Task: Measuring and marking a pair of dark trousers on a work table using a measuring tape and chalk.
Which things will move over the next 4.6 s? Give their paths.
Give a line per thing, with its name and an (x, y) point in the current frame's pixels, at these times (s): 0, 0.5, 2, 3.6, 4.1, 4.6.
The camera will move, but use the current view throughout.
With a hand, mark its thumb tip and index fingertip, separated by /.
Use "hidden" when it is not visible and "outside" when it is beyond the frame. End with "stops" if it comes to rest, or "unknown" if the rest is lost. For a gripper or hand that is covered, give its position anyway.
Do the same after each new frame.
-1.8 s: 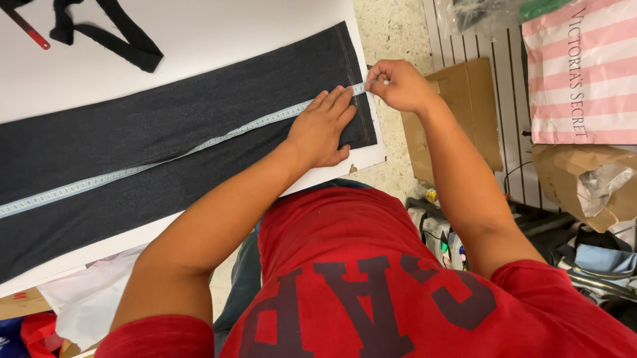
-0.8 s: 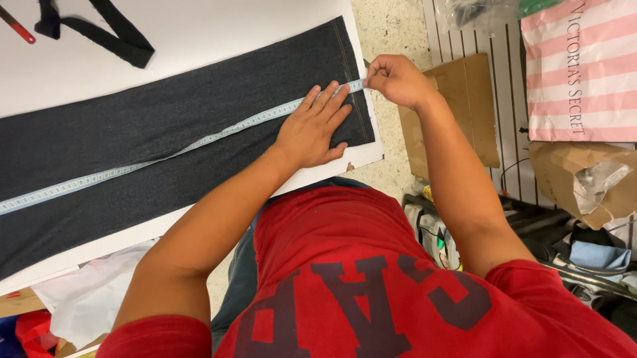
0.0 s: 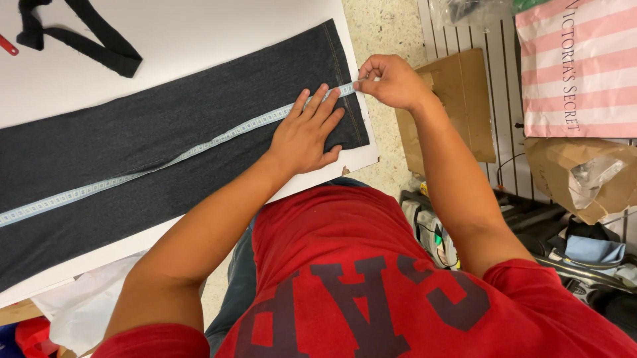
light blue measuring tape: (179, 159) (180, 158) (171, 163) hidden hidden outside

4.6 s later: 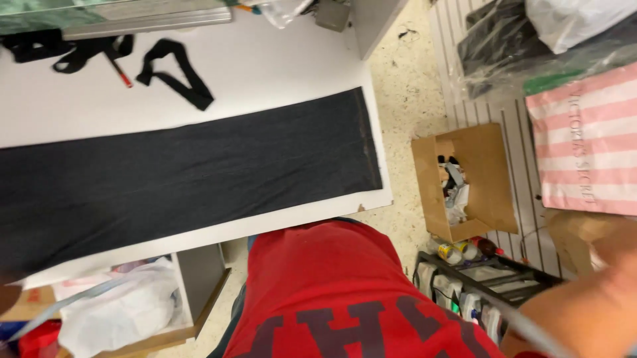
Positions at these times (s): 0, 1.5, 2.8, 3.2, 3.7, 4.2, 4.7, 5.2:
light blue measuring tape: (85, 294) (243, 340) stops
white tailor's chalk: hidden (376, 124) (396, 177) hidden hidden hidden hidden hidden
silver metal ruler: (149, 23) (149, 23) (149, 23) (149, 23) (149, 23) (252, 73) (357, 155) (360, 146)
left hand: (42, 209)/(31, 197) (364, 100)/(363, 96) (360, 170)/(362, 151) (361, 192)/(367, 166) (318, 118)/(317, 79) (191, 47)/(204, 42) (346, 135)/(348, 111) (360, 145)/(350, 113)
right hand: (521, 196)/(518, 174) (357, 110)/(364, 100) (388, 178)/(384, 166) (375, 185)/(372, 184) (397, 177)/(398, 174) (419, 196)/(420, 193) (363, 196)/(369, 177) (365, 219)/(370, 191)

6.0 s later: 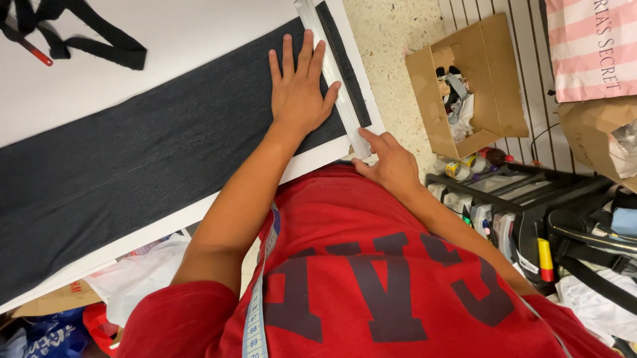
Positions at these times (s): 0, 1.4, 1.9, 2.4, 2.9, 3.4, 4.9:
white tailor's chalk: hidden (332, 42) (319, 18) outside (325, 26) (319, 2) (371, 82)
silver metal ruler: (334, 78) (323, 80) (316, 77) (313, 72) (308, 72) (314, 73) (314, 78)
left hand: (339, 82)/(321, 41) (347, 108)/(314, 36) (343, 107)/(315, 32) (342, 107)/(320, 31) (340, 105)/(316, 29) (343, 107)/(320, 31) (343, 110)/(314, 28)
right hand: (356, 163)/(361, 131) (335, 49)/(336, 39) (322, 23)/(315, 9) (318, 3)/outside (327, 31)/(325, 15) (326, 11)/(326, 8) (372, 87)/(374, 70)

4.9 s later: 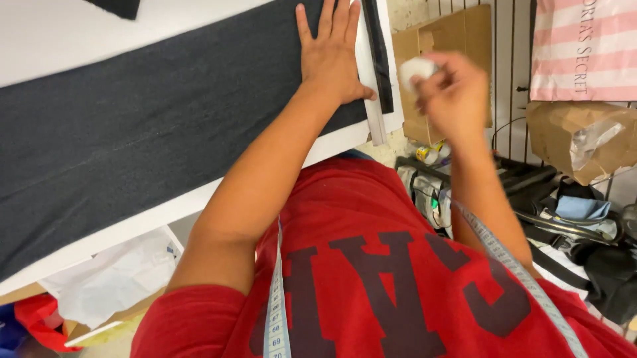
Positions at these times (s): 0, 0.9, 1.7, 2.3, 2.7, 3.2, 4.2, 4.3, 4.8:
white tailor's chalk: (416, 72) (387, 108) (383, 69) (411, 114) (383, 64) (389, 110) outside outside (385, 104)
right hand: (416, 77)/(422, 59) (391, 116)/(390, 99) (385, 77)/(386, 61) (412, 121)/(415, 104) (385, 71)/(386, 52) (394, 118)/(391, 103) outside outside (396, 112)/(388, 95)

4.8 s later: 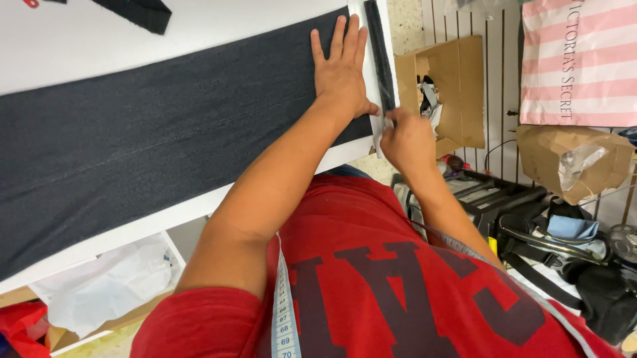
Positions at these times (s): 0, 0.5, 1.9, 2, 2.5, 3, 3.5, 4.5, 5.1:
white tailor's chalk: (387, 122) (425, 148) hidden hidden hidden hidden hidden hidden hidden
silver metal ruler: (369, 75) (372, 76) (325, 92) (324, 94) (363, 85) (367, 81) (369, 82) (370, 75) (365, 78)
dark denim trousers: (189, 126) (189, 126) (189, 126) (189, 126) (189, 126) (189, 126) (189, 126) (164, 147) (161, 144)
left hand: (379, 112)/(364, 28) (382, 115)/(366, 28) (321, 122)/(314, 69) (326, 121)/(319, 72) (368, 98)/(360, 47) (375, 87)/(364, 34) (376, 92)/(360, 30) (378, 107)/(363, 25) (376, 100)/(361, 24)
right hand: (397, 130)/(390, 114) (430, 146)/(428, 138) (367, 161)/(361, 153) (363, 163)/(356, 154) (388, 154)/(385, 147) (388, 150)/(385, 145) (387, 150)/(386, 145) (378, 116)/(386, 114) (371, 87)/(373, 64)

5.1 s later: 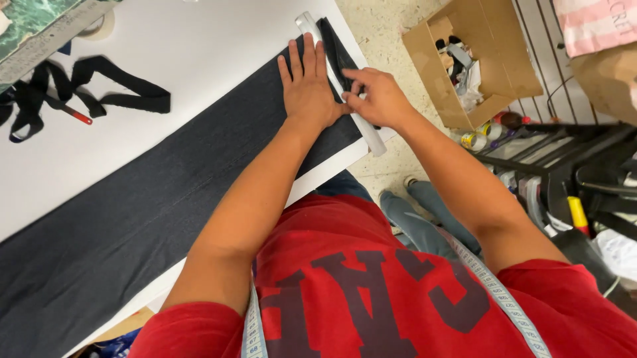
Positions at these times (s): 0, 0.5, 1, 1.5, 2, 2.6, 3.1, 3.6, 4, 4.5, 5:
white tailor's chalk: hidden hidden hidden hidden (368, 33) (332, 35) (312, 9) (337, 48) (352, 74) (379, 106) (376, 119)
dark denim trousers: (179, 199) (200, 180) (203, 179) (200, 180) (202, 179) (202, 173) stops
left hand: (355, 104)/(318, 42) (357, 106)/(321, 46) (362, 93)/(314, 30) (354, 101)/(318, 37) (357, 104)/(318, 35) (357, 103)/(316, 36) (355, 101)/(318, 30) (355, 99)/(315, 33) (352, 97)/(316, 33) (357, 99)/(314, 32) (359, 100)/(316, 32)
right hand: (345, 94)/(342, 72) (355, 77)/(339, 66) (352, 90)/(331, 63) (352, 83)/(329, 62) (367, 22)/(352, 24) (336, 41)/(329, 24) (317, 11)/outside (343, 53)/(331, 40) (356, 79)/(348, 66) (383, 112)/(379, 94) (382, 125)/(376, 110)

